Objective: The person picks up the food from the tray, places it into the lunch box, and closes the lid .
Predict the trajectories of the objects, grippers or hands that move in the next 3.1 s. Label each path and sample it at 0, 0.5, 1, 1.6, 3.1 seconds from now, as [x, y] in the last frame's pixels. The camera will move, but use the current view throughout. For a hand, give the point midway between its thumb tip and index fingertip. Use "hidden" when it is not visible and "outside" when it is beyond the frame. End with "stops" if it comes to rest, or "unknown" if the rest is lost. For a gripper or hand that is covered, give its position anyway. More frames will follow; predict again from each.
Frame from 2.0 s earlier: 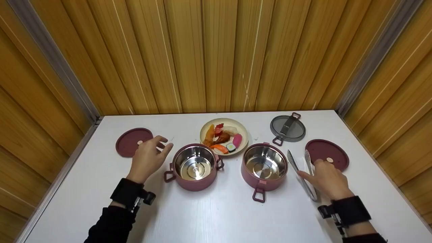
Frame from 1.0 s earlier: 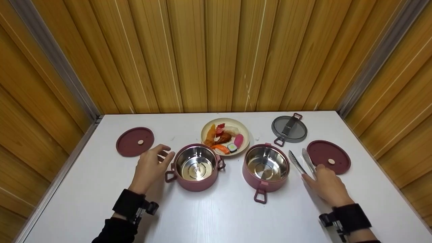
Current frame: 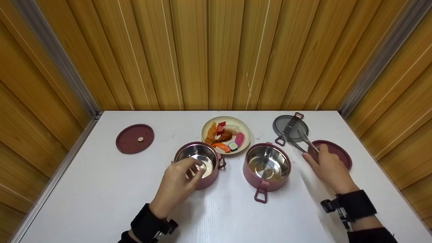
metal tongs: [303, 144] [278, 133] [256, 133] [249, 136] [245, 130]
left hand: [206, 172] [217, 175] [232, 179] [254, 177] [256, 176]
right hand: [315, 156] [287, 139] [266, 142] [260, 144] [257, 137]

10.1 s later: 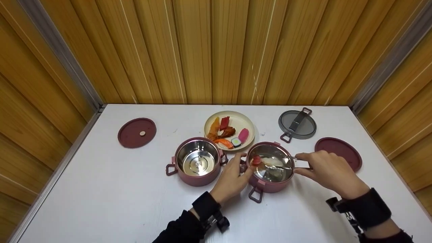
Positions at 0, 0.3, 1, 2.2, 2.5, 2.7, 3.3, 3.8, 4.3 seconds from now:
metal tongs: [288, 164] [287, 163] [288, 164] [266, 128] [257, 128] [252, 130] [249, 132] stops
right hand: [297, 167] [296, 168] [298, 166] [277, 138] [270, 139] [266, 139] [259, 140] stops

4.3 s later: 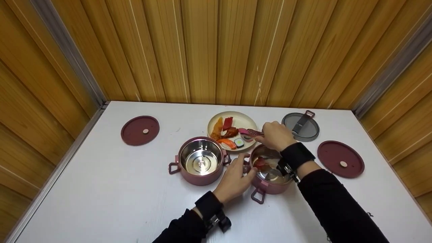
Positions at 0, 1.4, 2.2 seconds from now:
metal tongs: [254, 134] [258, 130] [278, 129]
pink sushi: [246, 132] [248, 127] [261, 121]
right hand: [265, 141] [269, 139] [287, 139]

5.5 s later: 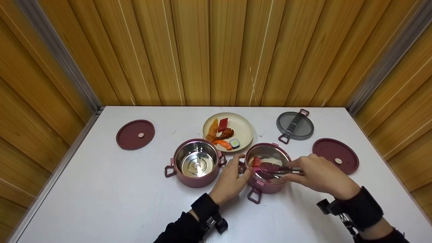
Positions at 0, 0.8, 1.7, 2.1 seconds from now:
metal tongs: [279, 170] [276, 145] [252, 126] [239, 123]
right hand: [288, 180] [288, 155] [264, 133] [251, 129]

